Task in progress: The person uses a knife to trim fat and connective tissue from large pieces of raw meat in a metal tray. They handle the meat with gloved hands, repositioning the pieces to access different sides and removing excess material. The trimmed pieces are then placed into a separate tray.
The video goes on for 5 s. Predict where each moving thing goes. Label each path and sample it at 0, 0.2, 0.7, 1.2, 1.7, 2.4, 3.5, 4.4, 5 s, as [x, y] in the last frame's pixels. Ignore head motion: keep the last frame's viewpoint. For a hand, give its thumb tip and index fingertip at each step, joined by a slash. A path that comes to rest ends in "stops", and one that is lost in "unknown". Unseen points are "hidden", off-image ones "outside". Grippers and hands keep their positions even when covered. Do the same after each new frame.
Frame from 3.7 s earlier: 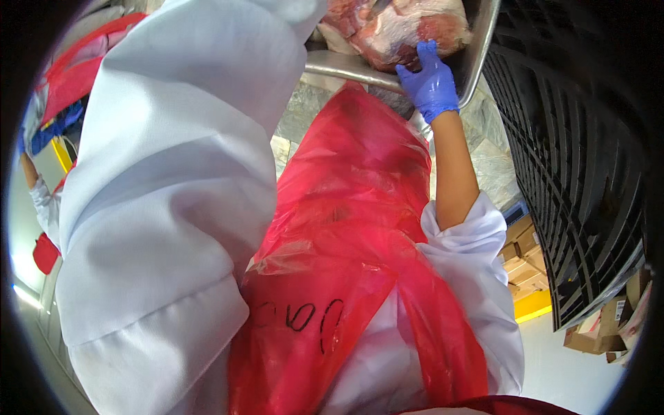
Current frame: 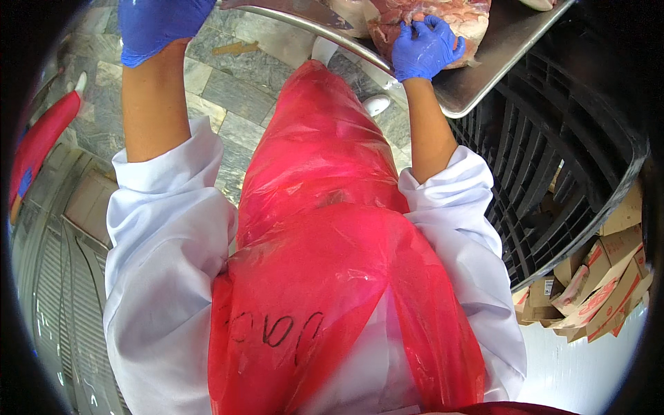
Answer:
black-handled knife: hidden hidden [315, 19] [355, 11] [407, 25] [459, 72] [409, 44] [413, 24] [335, 7]
small whitish scrap: hidden hidden hidden [486, 51] [493, 129] [580, 257] [566, 214] hidden hidden
right hand: [402, 24]/[413, 22] [415, 23]/[420, 23] [444, 18]/[448, 19] [502, 58]/[489, 49] [504, 134]/[502, 122] [578, 281]/[588, 261] [564, 222]/[573, 226] [432, 49]/[446, 36] [416, 21]/[425, 21]

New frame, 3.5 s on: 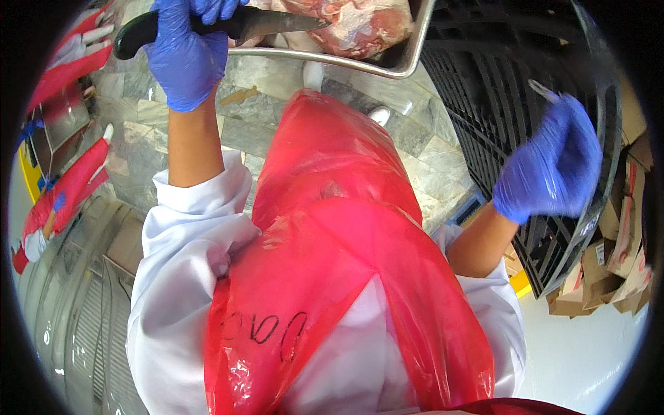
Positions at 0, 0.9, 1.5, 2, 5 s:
black-handled knife: [241, 22] [261, 10] [231, 29] [237, 44] hidden
left hand: outside/[187, 20] outside/[244, 11] [156, 40]/[189, 50] [152, 61]/[195, 65] outside
right hand: [549, 104]/[559, 100] [360, 31]/[367, 15] [342, 16]/[352, 13] [370, 10]/[376, 7] [371, 46]/[380, 33]

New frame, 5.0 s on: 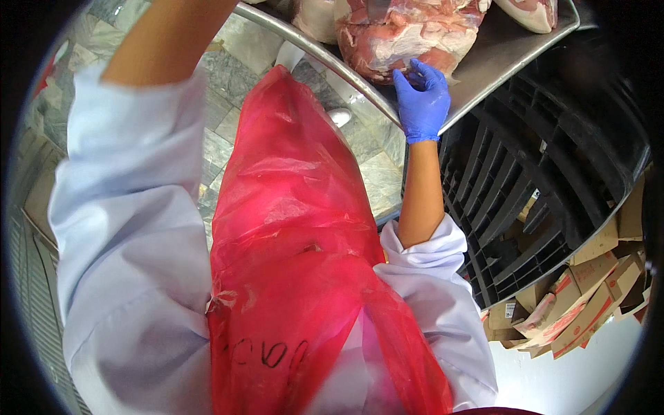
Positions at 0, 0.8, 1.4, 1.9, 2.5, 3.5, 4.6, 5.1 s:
black-handled knife: hidden [302, 159] [370, 45] [396, 10] [299, 85] [290, 79] [385, 11] [365, 17]
left hand: outside [363, 178]/[348, 145] unknown
right hand: [397, 73]/[414, 64] [398, 70]/[413, 65] [399, 68]/[414, 62] [403, 69]/[416, 66] [396, 65]/[409, 62] [421, 39]/[442, 33] [391, 21]/[403, 22] [413, 30]/[422, 35]

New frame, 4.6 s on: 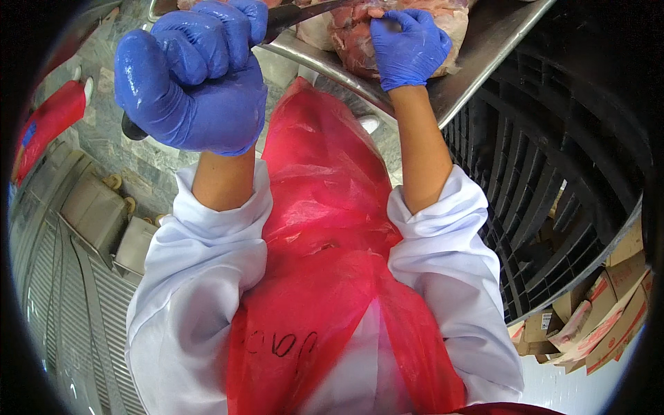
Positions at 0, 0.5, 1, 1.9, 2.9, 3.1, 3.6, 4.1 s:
black-handled knife: [276, 21] [257, 35] [211, 127] [262, 24] [175, 230] [150, 223] [52, 162] hidden
left hand: [131, 57]/[183, 89] [107, 87]/[158, 109] [248, 61]/[251, 105] [168, 23]/[174, 38] [135, 246]/[150, 249] [120, 240]/[132, 240] [35, 176]/[44, 179] unknown
right hand: [372, 18]/[385, 16] [397, 22]/[410, 25] [401, 51]/[413, 51] [398, 52]/[409, 56] [339, 48]/[363, 31] [345, 66]/[369, 52] [291, 21]/[314, 26] outside

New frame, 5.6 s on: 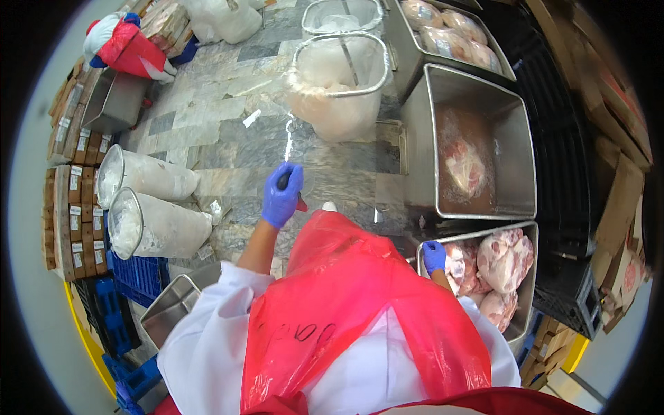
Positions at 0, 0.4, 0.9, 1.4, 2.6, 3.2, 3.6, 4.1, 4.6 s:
black-handled knife: [290, 190] [300, 116] [283, 47] outside [381, 38] stops
crumpled used plastic wrapping: [309, 93] [303, 110] [281, 92] [321, 106] [321, 106] hidden hidden hidden hidden
large piece of meat in a clear plastic bag: [464, 166] [464, 166] [464, 166] [464, 166] [464, 166] [464, 166] [454, 169] [466, 166] [442, 166]
left hand: [302, 171]/[299, 176] [315, 116]/[299, 105] [285, 57]/[283, 46] outside [355, 13]/[355, 12] [452, 152]/[459, 151] [456, 154]/[460, 151] [439, 159]/[436, 156] [426, 144]/[421, 144]
right hand: [422, 244]/[424, 244] [424, 210]/[427, 210] [435, 171]/[435, 174] [435, 185]/[433, 192] [450, 214]/[456, 220] [456, 218]/[457, 219] stops

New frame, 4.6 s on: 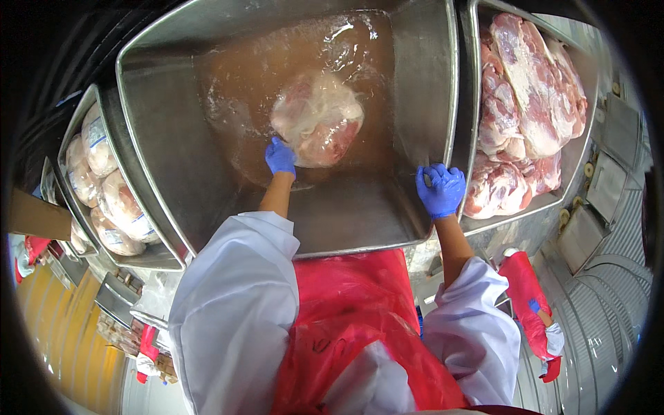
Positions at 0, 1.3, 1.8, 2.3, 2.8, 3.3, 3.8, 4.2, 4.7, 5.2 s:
large piece of meat in a clear plastic bag: [317, 118] [306, 138] [313, 157] [307, 131] [311, 115] [299, 124] [337, 107] [350, 134] [329, 151] [314, 171]
left hand: [284, 138]/[286, 142] [245, 148]/[252, 154] [296, 204]/[304, 217] [286, 186]/[280, 181] [351, 131]/[353, 127] [400, 215]/[384, 180] [327, 164]/[321, 160] [301, 40]/[292, 41] [379, 214]/[370, 211] [361, 269]/[354, 254]
right hand: [423, 168]/[428, 176] [421, 167]/[426, 173] [330, 174]/[324, 154] [297, 136]/[297, 131] [390, 79]/[391, 79] [537, 182]/[532, 202] [556, 260]/[553, 274] [543, 246]/[541, 257] [490, 234]/[488, 251] [351, 173]/[347, 160]

